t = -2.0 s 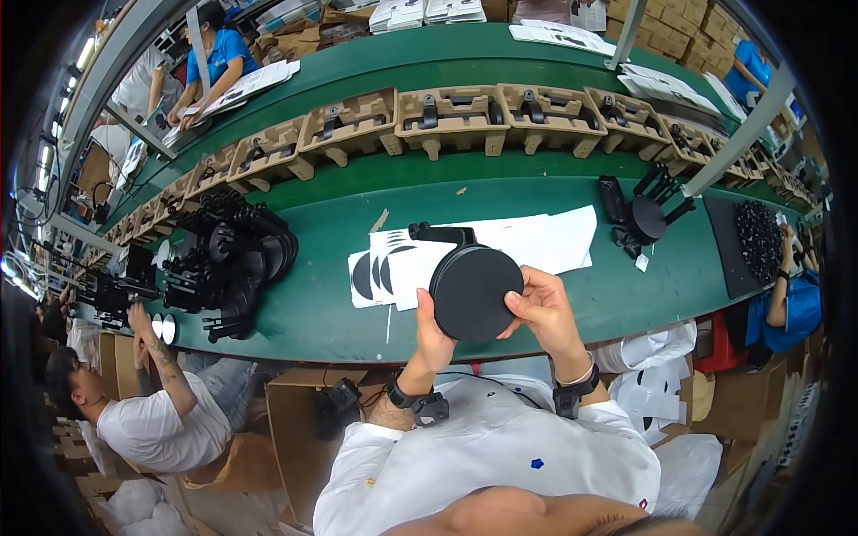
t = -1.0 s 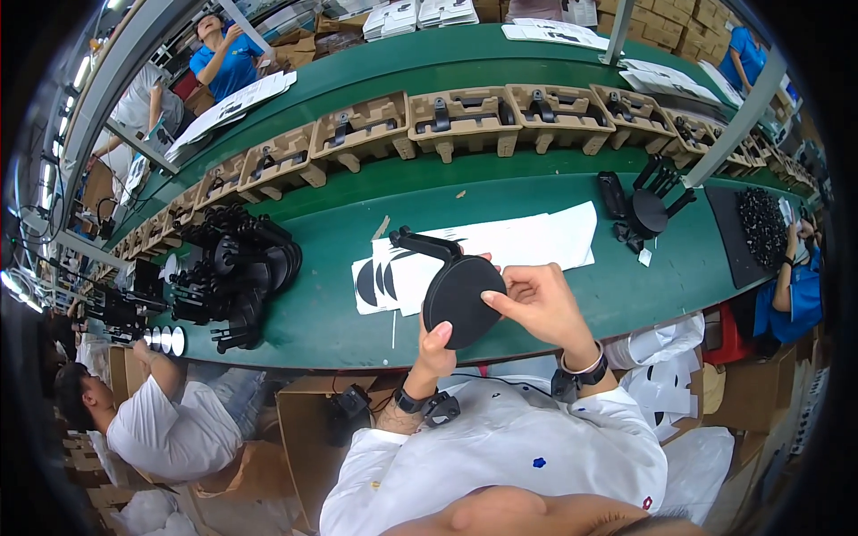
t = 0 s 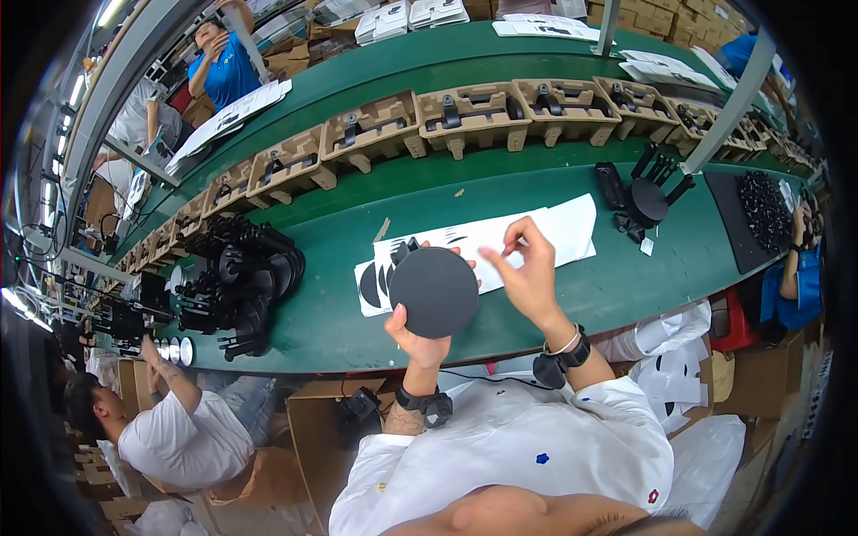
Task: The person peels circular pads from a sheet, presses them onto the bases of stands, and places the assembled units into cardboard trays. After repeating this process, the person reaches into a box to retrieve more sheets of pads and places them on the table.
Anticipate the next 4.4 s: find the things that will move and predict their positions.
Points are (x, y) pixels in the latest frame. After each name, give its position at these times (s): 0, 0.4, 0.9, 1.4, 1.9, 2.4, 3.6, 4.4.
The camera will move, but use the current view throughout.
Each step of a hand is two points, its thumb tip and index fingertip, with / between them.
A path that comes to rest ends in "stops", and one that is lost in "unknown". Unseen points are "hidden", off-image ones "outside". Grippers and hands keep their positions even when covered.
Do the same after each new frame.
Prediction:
black stand with round base: (433, 292) (412, 276) (411, 108) hidden hidden hidden hidden hidden
empty white backing sheet: (491, 241) (491, 241) (491, 241) (491, 241) (479, 276) (656, 317) hidden hidden
left hand: (398, 303)/(420, 247) (420, 289)/(405, 253) (406, 288)/(401, 265) (355, 333)/(348, 321) (359, 303)/(351, 290) (404, 299)/(405, 240) (423, 283)/(425, 229) (433, 315)/(455, 266)
right hand: (472, 271)/(499, 251) (449, 308)/(439, 281) (426, 112)/(425, 95) (404, 130)/(416, 114) (505, 277)/(528, 250) (637, 321)/(642, 316) (517, 481)/(513, 482) (540, 462)/(536, 452)

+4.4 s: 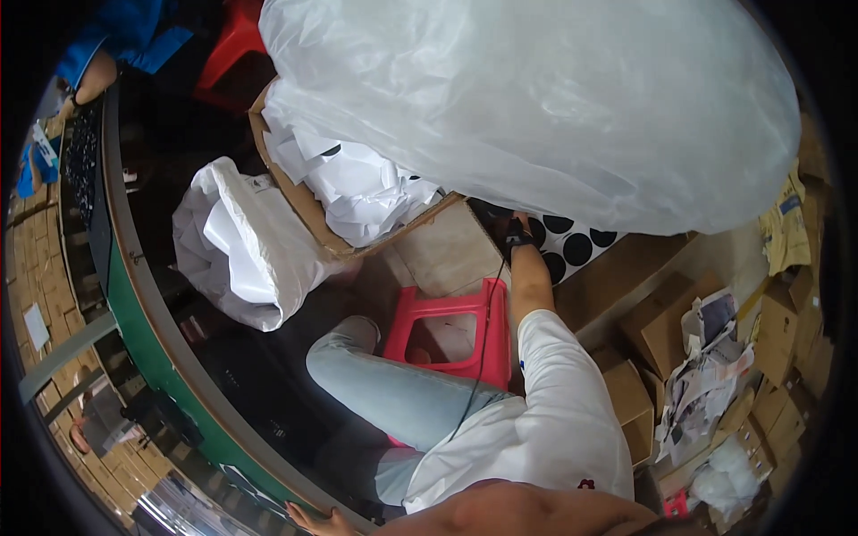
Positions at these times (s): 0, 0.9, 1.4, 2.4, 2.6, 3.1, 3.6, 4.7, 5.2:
stack of black circular pad sheets: hidden (493, 217) (492, 208) (520, 191) (556, 206) (521, 380) (463, 503) (292, 522) (295, 528)
left hand: (332, 503)/(292, 506) (324, 513)/(288, 512) (318, 514)/(292, 513) (318, 500)/(281, 501) (317, 493)/(278, 480) (492, 288)/(517, 273) (424, 471)/(407, 377) outside outside
right hand: (510, 209)/(500, 214) (504, 209)/(494, 209) (504, 199)/(499, 202) (543, 179)/(530, 185) (573, 193)/(556, 194) (548, 403)/(529, 404) (568, 507)/(584, 453) (234, 478)/(242, 456) (243, 489)/(237, 475)

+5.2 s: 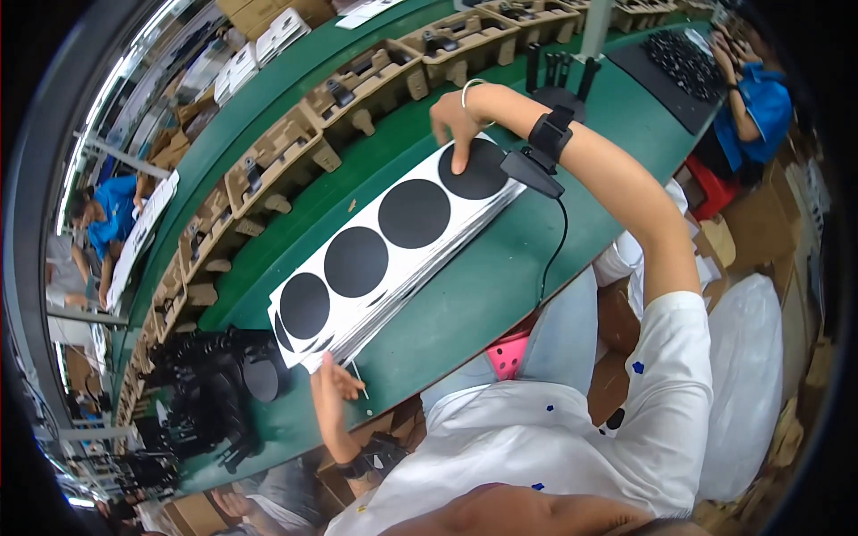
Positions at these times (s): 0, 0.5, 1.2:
left hand: (326, 358)/(346, 376) (387, 319)/(381, 316) (429, 321)/(461, 277)
right hand: (471, 176)/(449, 158) (669, 397)/(670, 392) (594, 391)/(605, 382)

